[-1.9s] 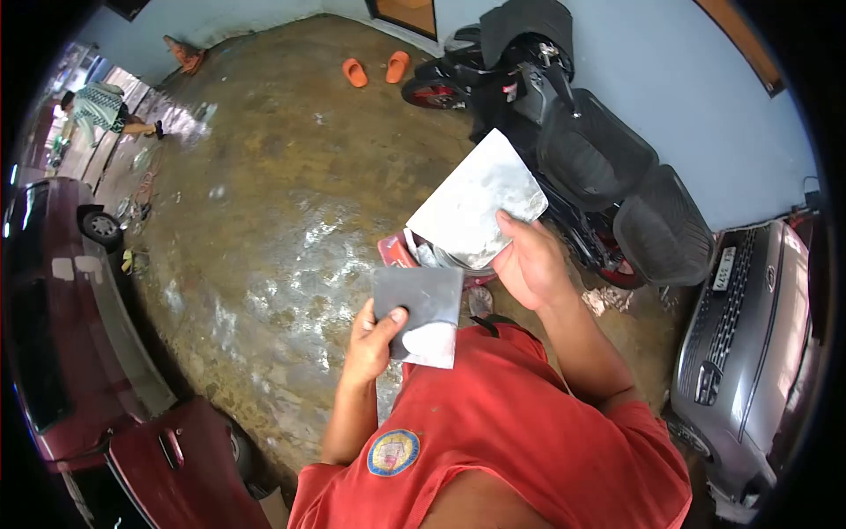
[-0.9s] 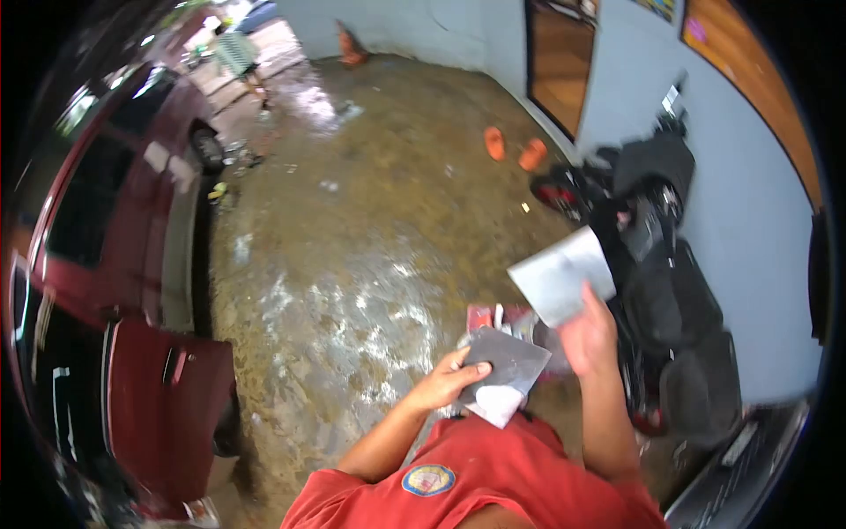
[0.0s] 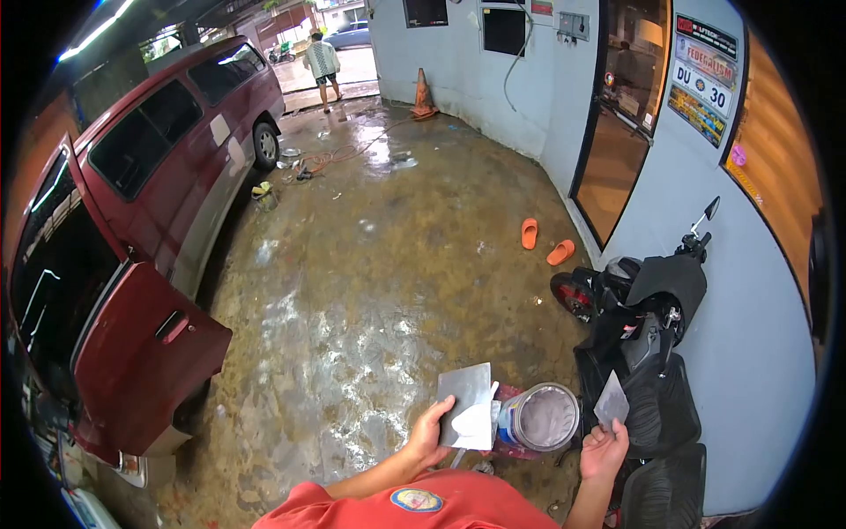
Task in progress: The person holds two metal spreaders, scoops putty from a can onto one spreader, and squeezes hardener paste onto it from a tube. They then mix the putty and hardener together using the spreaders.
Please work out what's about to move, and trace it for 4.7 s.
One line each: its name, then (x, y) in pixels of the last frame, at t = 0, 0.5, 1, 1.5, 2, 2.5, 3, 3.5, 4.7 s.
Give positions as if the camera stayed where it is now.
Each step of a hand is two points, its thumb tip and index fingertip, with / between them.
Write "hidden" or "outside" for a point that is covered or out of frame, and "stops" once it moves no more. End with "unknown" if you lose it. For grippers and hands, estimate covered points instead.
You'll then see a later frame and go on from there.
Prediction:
metal spreader: (467, 406) (484, 420) (484, 417) (471, 417) (463, 419) (471, 419) (459, 420) (475, 418) (472, 421)
metal spreader: (612, 402) (614, 399) (615, 396) (614, 390) (607, 390) (632, 325) (630, 329) (651, 409) (661, 416)
left hand: (451, 397)/(468, 397) (467, 410)/(486, 410) (465, 408)/(484, 410) (454, 409)/(474, 405) (444, 410)/(465, 409) (452, 410)/(473, 407) (440, 413)/(459, 411) (464, 411)/(473, 411) (460, 412)/(472, 410)
right hand: (618, 421)/(613, 416) (621, 415)/(613, 419) (622, 409)/(614, 410) (616, 401)/(610, 402) (609, 400)/(604, 401) (634, 360)/(636, 350) (626, 361)/(628, 344) (640, 416)/(640, 409) (645, 419)/(639, 414)

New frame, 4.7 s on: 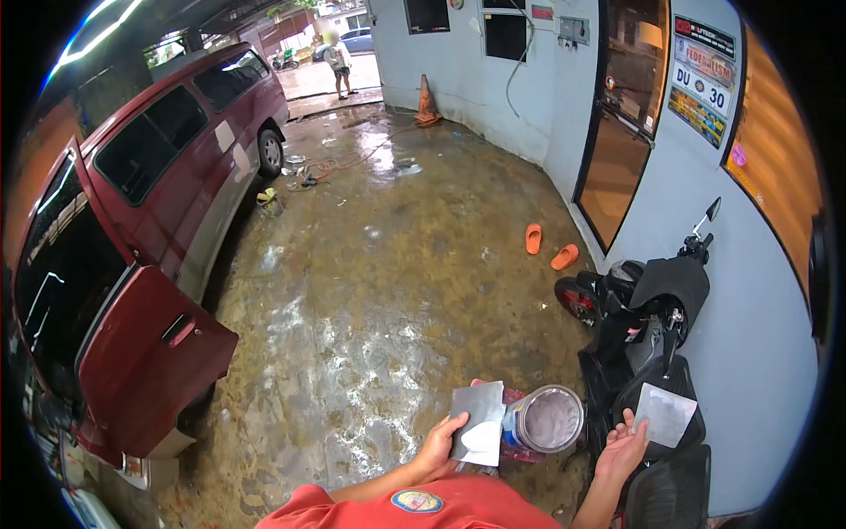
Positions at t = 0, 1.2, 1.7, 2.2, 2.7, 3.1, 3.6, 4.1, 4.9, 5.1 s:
metal spreader: (477, 422) (511, 413) (501, 445) (485, 454) (476, 419) (520, 400) (488, 410) (493, 418) stops
metal spreader: (665, 415) (606, 445) (611, 394) (586, 353) (602, 402) (594, 415) (585, 402) (563, 409) (535, 417) (536, 415)
left hand: (465, 414)/(477, 411) (508, 401)/(516, 405) (498, 434)/(505, 432) (481, 441)/(492, 442) (472, 406)/(484, 402) (515, 387)/(524, 390) (480, 399)/(490, 400) (487, 407)/(500, 407) stops
right hand: (649, 419)/(643, 414) (595, 444)/(590, 434) (600, 402)/(596, 392) (590, 371)/(585, 370) (623, 409)/(619, 402) (604, 427)/(597, 417) (600, 404)/(601, 400) (554, 409)/(552, 411) (545, 414)/(543, 418) (546, 411)/(548, 410)

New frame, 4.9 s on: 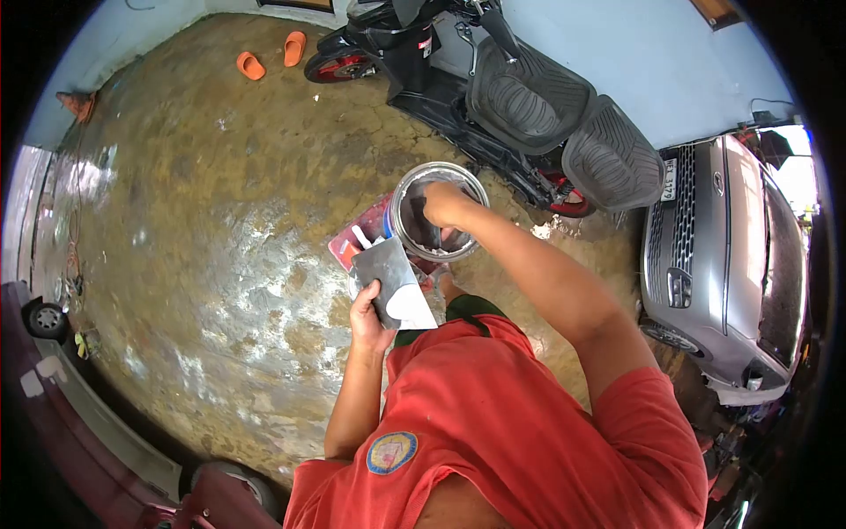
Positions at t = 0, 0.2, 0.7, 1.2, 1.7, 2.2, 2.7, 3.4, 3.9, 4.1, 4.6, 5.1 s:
metal spreader: (394, 284) (394, 284) (365, 266) (433, 206) (415, 296) (445, 423) (375, 508) (343, 512) (263, 483) (227, 461) (176, 387) (132, 347)
metal spreader: (423, 222) (422, 220) (498, 200) (559, 237) (548, 285) (464, 396) (381, 482) (290, 484) (223, 453) (185, 427) (142, 341) (110, 300)
red hardener tube: (367, 264) (367, 264) (367, 264) (367, 264) (367, 264) (367, 264) (367, 264) (367, 264) (365, 262) (371, 252) (312, 220) (191, 240)
left hand: (376, 281)/(388, 263) (374, 281)/(386, 263) (345, 269)/(355, 255) (386, 197)/(413, 178) (369, 320)/(383, 277) (421, 450)/(409, 415) (362, 521)/(358, 501) (326, 522)/(322, 503) (249, 493)/(249, 478) (212, 471)/(215, 457) (159, 398)/(168, 379) (118, 356)/(128, 339)
right hand: (431, 211)/(431, 214) (428, 208)/(427, 202) (520, 186)/(514, 176) (612, 223)/(587, 180) (629, 254)/(637, 270) (483, 392)/(477, 429) (400, 468)/(384, 503) (309, 488)/(301, 488) (366, 309)/(365, 291) (381, 296)/(380, 275) (279, 257)/(285, 251) (157, 276)/(155, 269)

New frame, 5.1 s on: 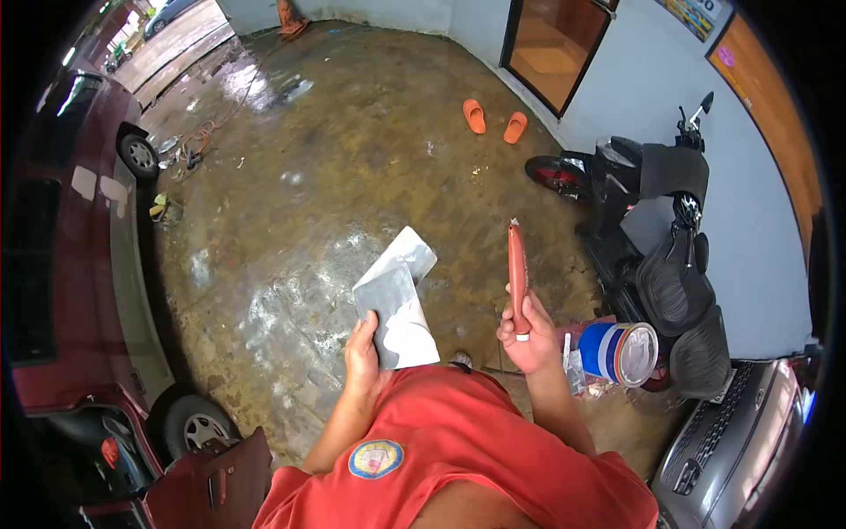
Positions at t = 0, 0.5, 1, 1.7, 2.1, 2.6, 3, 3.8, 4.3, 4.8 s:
metal spreader: (397, 316) (318, 279) (299, 273) (290, 251) (289, 230) (293, 233) (290, 233) (340, 229) (402, 244) (402, 231)
metal spreader: (403, 255) (320, 221) (286, 225) (274, 211) (270, 196) (274, 197) (273, 196) (358, 173) (429, 191) (414, 173)
red hardener tube: (518, 278) (424, 253) (360, 253) (315, 247) (299, 223) (293, 229) (286, 231) (345, 187) (478, 230) (413, 193)
left hand: (370, 311)/(386, 303) (292, 273)/(310, 266) (276, 267)/(297, 259) (272, 245)/(292, 237) (272, 227)/(290, 216) (274, 229)/(295, 219) (273, 229)/(292, 219) (316, 216)/(340, 213) (384, 223)/(402, 228) (385, 221)/(408, 220)
right hand: (533, 299)/(512, 286) (409, 261)/(408, 246) (346, 234)/(341, 230) (287, 234)/(304, 244) (287, 232)/(302, 227) (291, 231)/(308, 224) (292, 231)/(303, 224) (351, 178)/(365, 184) (472, 237)/(473, 236) (423, 209)/(451, 215)

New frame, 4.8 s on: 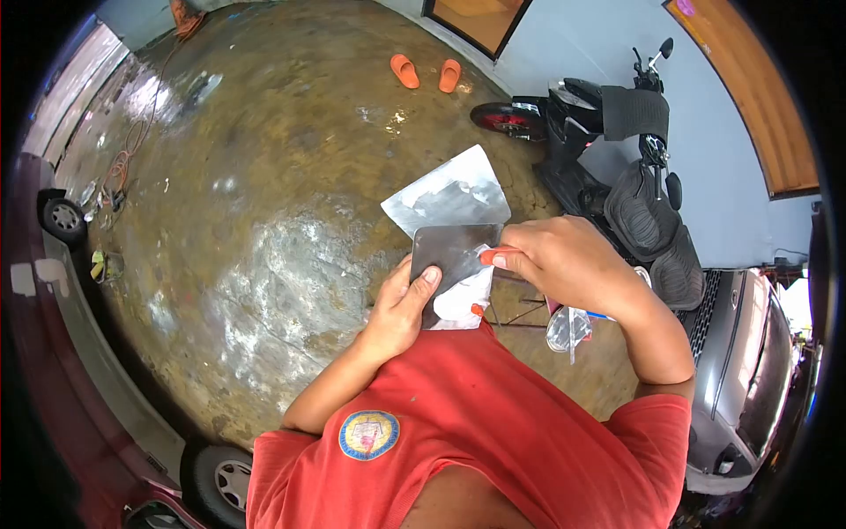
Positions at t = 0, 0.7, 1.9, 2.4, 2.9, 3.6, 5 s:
metal spreader: (453, 274) (450, 276) (384, 265) (365, 272) (280, 192) (260, 8) outside
metal spreader: (449, 197) (466, 203) (403, 203) (368, 197) (316, 103) outside outside
red hardener tube: (500, 255) (569, 247) (572, 305) (573, 312) hidden hidden hidden
left hand: (434, 268)/(451, 255) (429, 261)/(435, 253) (361, 255)/(367, 248) (336, 261)/(353, 251) (251, 187)/(271, 179) (237, 11)/(252, 10) outside
right hand: (498, 261)/(522, 257) (567, 252)/(570, 243) (574, 316)/(585, 309) (422, 200)/(380, 204) (336, 114)/(317, 89) outside outside

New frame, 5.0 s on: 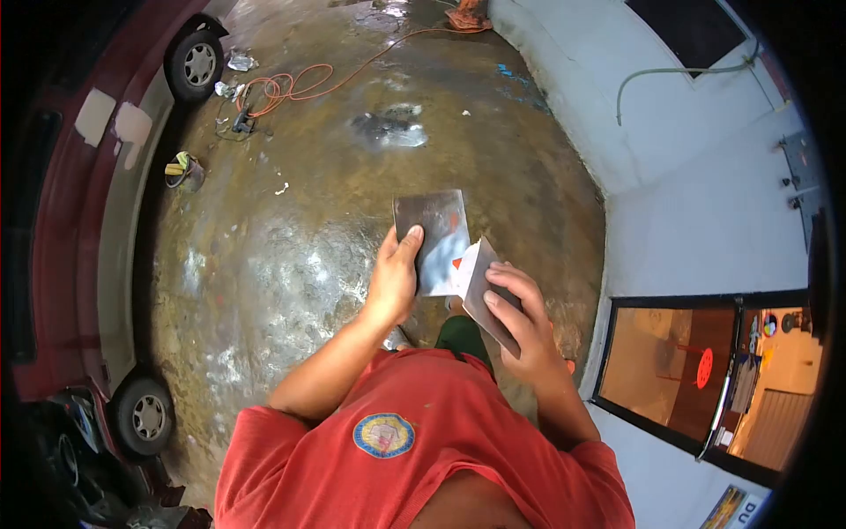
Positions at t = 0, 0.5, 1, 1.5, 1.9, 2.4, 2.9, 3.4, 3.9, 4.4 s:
metal spreader: (434, 241) (477, 133) (528, 61) outside outside outside outside outside outside outside
metal spreader: (486, 294) (535, 137) (568, 52) (507, 28) outside outside outside outside outside outside
left hand: (417, 228)/(430, 220) (460, 122)/(462, 121) (517, 50)/(519, 55) outside outside outside outside outside outside outside
right hand: (475, 324)/(478, 297) (547, 158)/(525, 131) (581, 68)/(560, 54) (526, 39)/(507, 29) outside outside outside outside outside outside

